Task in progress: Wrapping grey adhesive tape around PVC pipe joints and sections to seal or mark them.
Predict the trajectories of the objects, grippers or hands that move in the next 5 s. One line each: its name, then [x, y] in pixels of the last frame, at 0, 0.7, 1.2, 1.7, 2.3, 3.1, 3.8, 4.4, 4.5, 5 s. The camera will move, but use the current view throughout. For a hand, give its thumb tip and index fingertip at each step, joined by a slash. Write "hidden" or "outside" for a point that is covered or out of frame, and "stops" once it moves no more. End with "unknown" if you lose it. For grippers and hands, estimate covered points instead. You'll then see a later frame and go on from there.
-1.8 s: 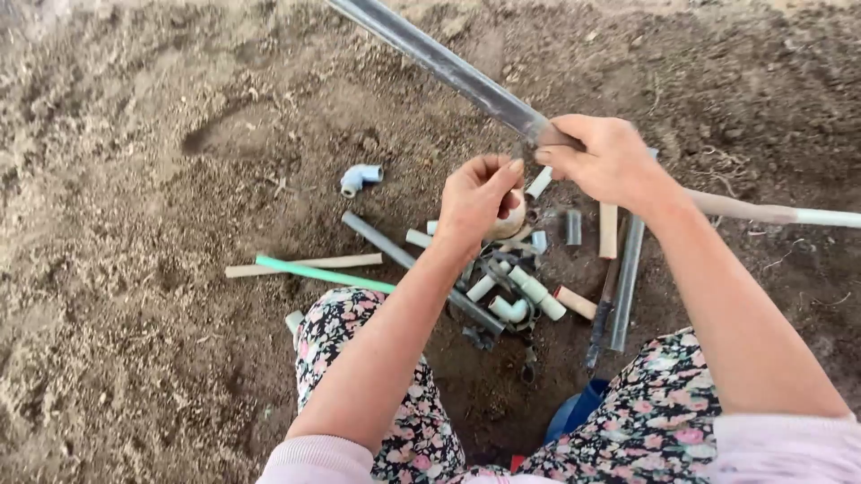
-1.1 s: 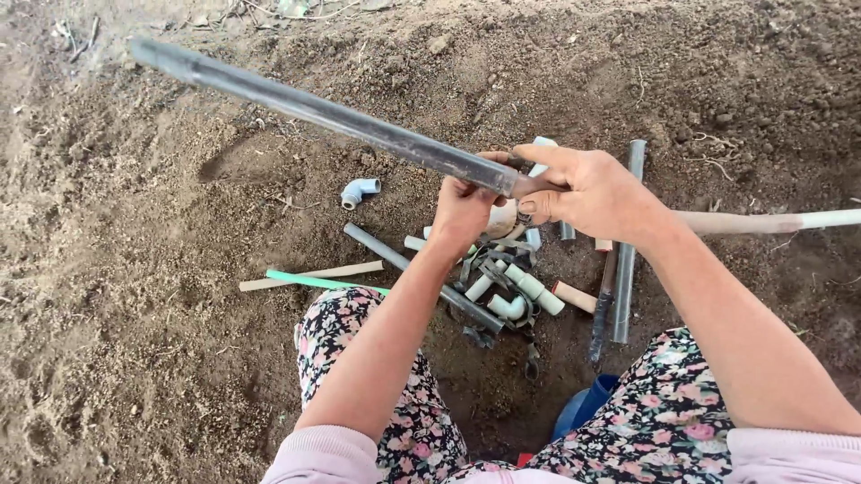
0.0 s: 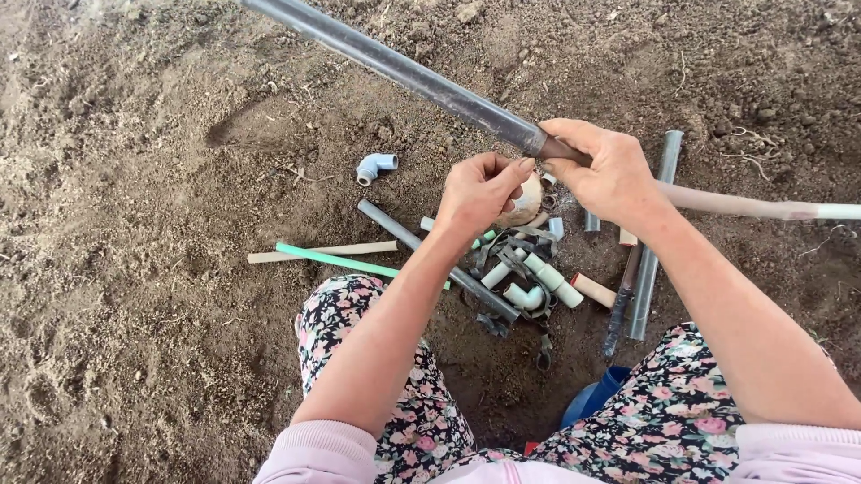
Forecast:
long grey PVC pipe joined to a pale pipe: [410, 77] [384, 119] [370, 158] [372, 165] [380, 154] [424, 116] [437, 90] [480, 87] [511, 88] [543, 88]
dark grey tape strip: [531, 148] [518, 169] [513, 185] [514, 178] [497, 171] [539, 167] [552, 154] [558, 154] [558, 147] [559, 138]
left hand: [527, 165]/[521, 179] [518, 150]/[523, 151] [515, 153]/[513, 161] [513, 155]/[506, 164] [510, 131]/[490, 139] [515, 199]/[504, 169] [547, 173]/[550, 171] [569, 179]/[537, 133] [569, 181]/[545, 134] [530, 139]/[544, 119]
right hand: [546, 166]/[541, 128] [533, 192]/[515, 167] [528, 206]/[518, 182] [519, 209]/[513, 189] [528, 210]/[513, 189] [557, 185]/[545, 143] [579, 173]/[565, 124] [588, 153]/[582, 115] [591, 139]/[589, 102] [611, 134]/[610, 90]

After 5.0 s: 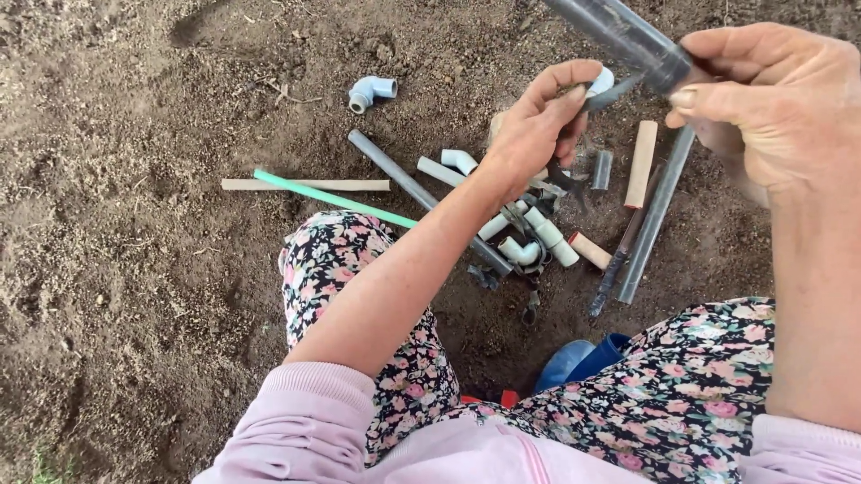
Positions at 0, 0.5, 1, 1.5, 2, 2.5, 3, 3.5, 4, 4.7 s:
long grey PVC pipe joined to a pale pipe: [612, 27] [615, 26] [499, 47] [426, 52] [420, 88] [454, 80] [450, 52] [474, 40] [506, 29] [393, 57]
dark grey tape strip: [612, 94] [611, 85] [591, 103] [556, 133] [541, 139] [556, 139] [583, 125] [582, 127] [575, 118] [560, 141]
left hand: [579, 91]/[598, 68] [584, 103]/[584, 107] [584, 120]/[578, 145] [559, 108]/[551, 139] [573, 85]/[580, 85] [512, 165]/[504, 168] [569, 137]/[580, 128] [563, 144]/[574, 135] [567, 143]/[564, 157] [564, 136]/[561, 161]
right hand: [684, 96]/[695, 40] [676, 94]/[688, 36] [607, 121]/[599, 80] [567, 160]/[564, 128] [555, 173]/[546, 141] [572, 155]/[566, 121] [613, 151]/[609, 101] [601, 159]/[598, 154] [601, 137]/[602, 124] [562, 146]/[558, 149]

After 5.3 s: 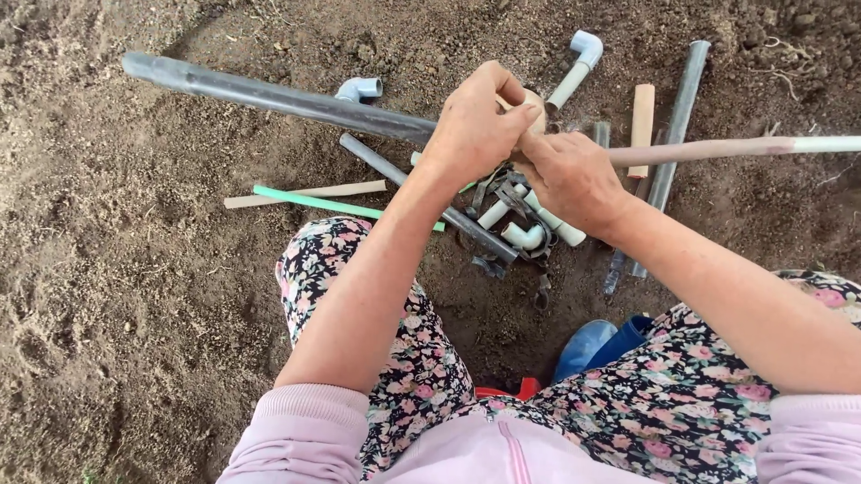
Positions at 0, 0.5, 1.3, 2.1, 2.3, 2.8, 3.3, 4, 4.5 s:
long grey PVC pipe joined to a pale pipe: [336, 110] [323, 99] [403, 53] [440, 41] [472, 33] [454, 44] [482, 55] [435, 39] [434, 41]
dark grey tape strip: [518, 145] [523, 134] [532, 116] [595, 97] [592, 96] [584, 87] [601, 101] [536, 158] [536, 151]
left hand: [527, 110]/[514, 110] [525, 101]/[527, 83] [501, 152]/[495, 156] [579, 122]/[580, 116] [580, 120]/[574, 118] [568, 107]/[571, 99] [581, 140]/[583, 90] [556, 97]/[560, 55] [565, 112]/[565, 65]
right hand: [519, 158]/[510, 127] [526, 159]/[525, 141] [559, 146]/[533, 88] [635, 111]/[618, 54] [639, 107]/[624, 44] [616, 122]/[605, 61] [612, 59]/[598, 51] [538, 244]/[522, 232] [576, 121]/[579, 67]

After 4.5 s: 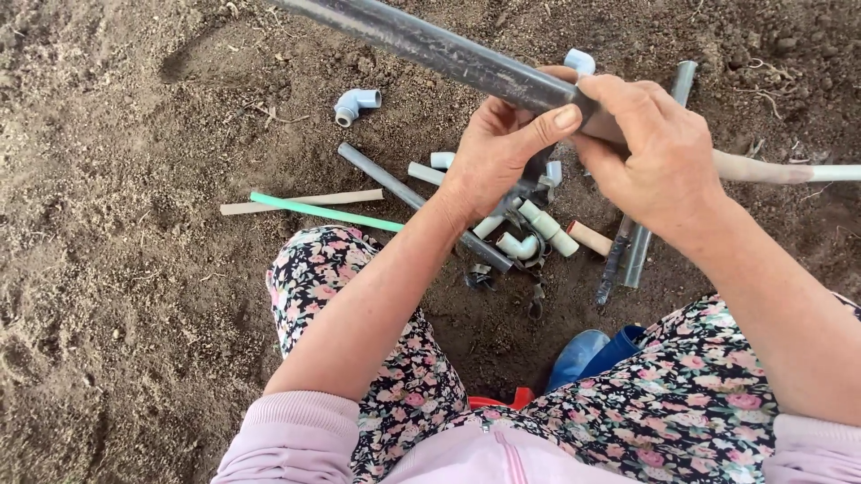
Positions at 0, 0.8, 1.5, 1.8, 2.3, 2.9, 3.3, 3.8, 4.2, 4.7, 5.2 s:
long grey PVC pipe joined to a pale pipe: [444, 51] [444, 66] [517, 62] [519, 57] [473, 56] [383, 112] [389, 129] [420, 64] [432, 59] [453, 59] [392, 86]
dark grey tape strip: [541, 161] [611, 115] [628, 104] [595, 113] [562, 104] [528, 155] [530, 150] [583, 110] [589, 115] [565, 115] [566, 111]
left hand: [571, 124]/[571, 79] [537, 129]/[557, 122] [578, 111]/[575, 120] [579, 134]/[580, 141] [564, 127]/[560, 162] [542, 107]/[549, 133] [560, 97]/[555, 89] [559, 138]/[550, 75] [579, 146]/[575, 145] [566, 148]/[547, 173] [555, 119]/[551, 153]
right hand: [580, 133]/[585, 81] [611, 153]/[609, 88] [620, 142]/[626, 71] [620, 137]/[626, 68] [589, 127]/[589, 85] [541, 173]/[544, 160] [540, 179]/[529, 152] [596, 148]/[588, 89] [607, 148]/[602, 87] [589, 134]/[580, 91] [552, 148]/[549, 144]

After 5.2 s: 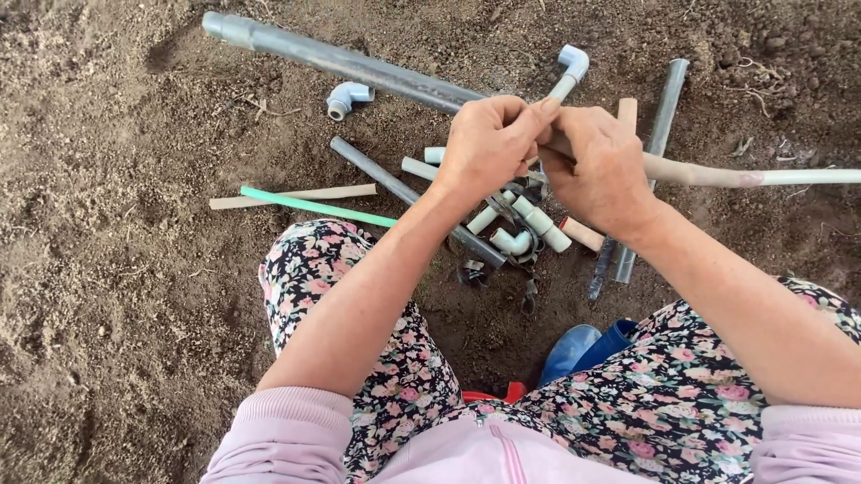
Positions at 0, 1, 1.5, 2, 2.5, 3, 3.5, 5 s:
long grey PVC pipe joined to a pale pipe: [383, 75] [430, 43] [454, 23] [425, 36] [498, 67] [485, 74] [797, 133] outside
dark grey tape strip: [561, 98] [564, 90] [574, 92] [579, 111] [571, 107] [553, 102] hidden [619, 114]
dark grey tape strip: hidden hidden hidden hidden hidden [508, 193] [503, 194] [573, 70]
left hand: [550, 106]/[545, 141] [544, 156]/[523, 128] [560, 122]/[558, 55] [556, 137]/[557, 114] [563, 130]/[554, 84] [545, 121]/[532, 93] [487, 193]/[483, 195] [564, 55]/[565, 88]
right hand: [547, 137]/[544, 132] [566, 114]/[567, 87] [583, 129]/[577, 77] [564, 147]/[576, 113] [550, 141]/[543, 87] [551, 131]/[540, 101] [626, 59]/[628, 85] [617, 142]/[612, 97]

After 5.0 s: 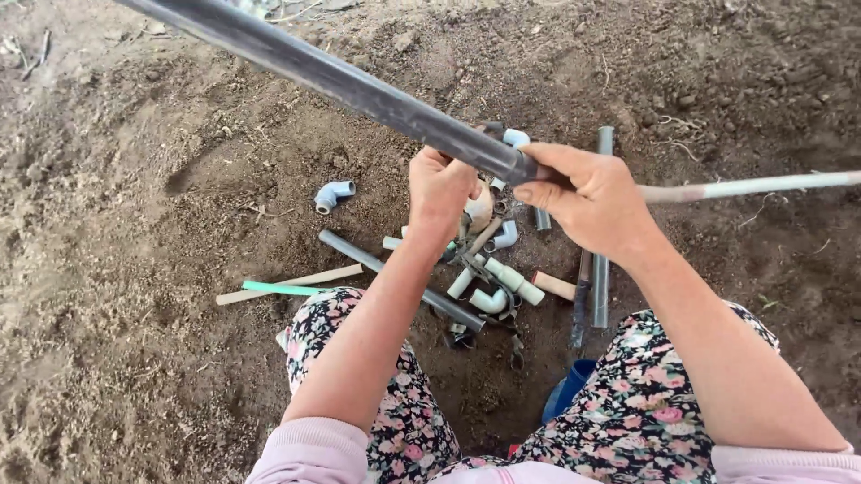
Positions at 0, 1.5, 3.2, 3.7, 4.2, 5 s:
long grey PVC pipe joined to a pale pipe: [357, 90] [424, 78] [403, 228] [397, 246] [370, 165] [371, 168]
dark grey tape strip: [519, 168] [532, 147] [473, 231] [471, 240] [493, 189] [491, 199]
dark grey tape strip: [484, 141] [507, 164] [413, 162] [469, 217] [472, 208] [478, 221]
left hand: [481, 131]/[486, 154] [499, 166]/[505, 162] [384, 113]/[392, 85] [451, 216]/[457, 219] [485, 201]/[478, 163] [492, 224]/[489, 228]
right hand: [521, 188]/[513, 157] [534, 161]/[524, 124] [483, 243]/[482, 233] [477, 262]/[478, 242] [495, 206]/[501, 190] [506, 217]/[507, 190]

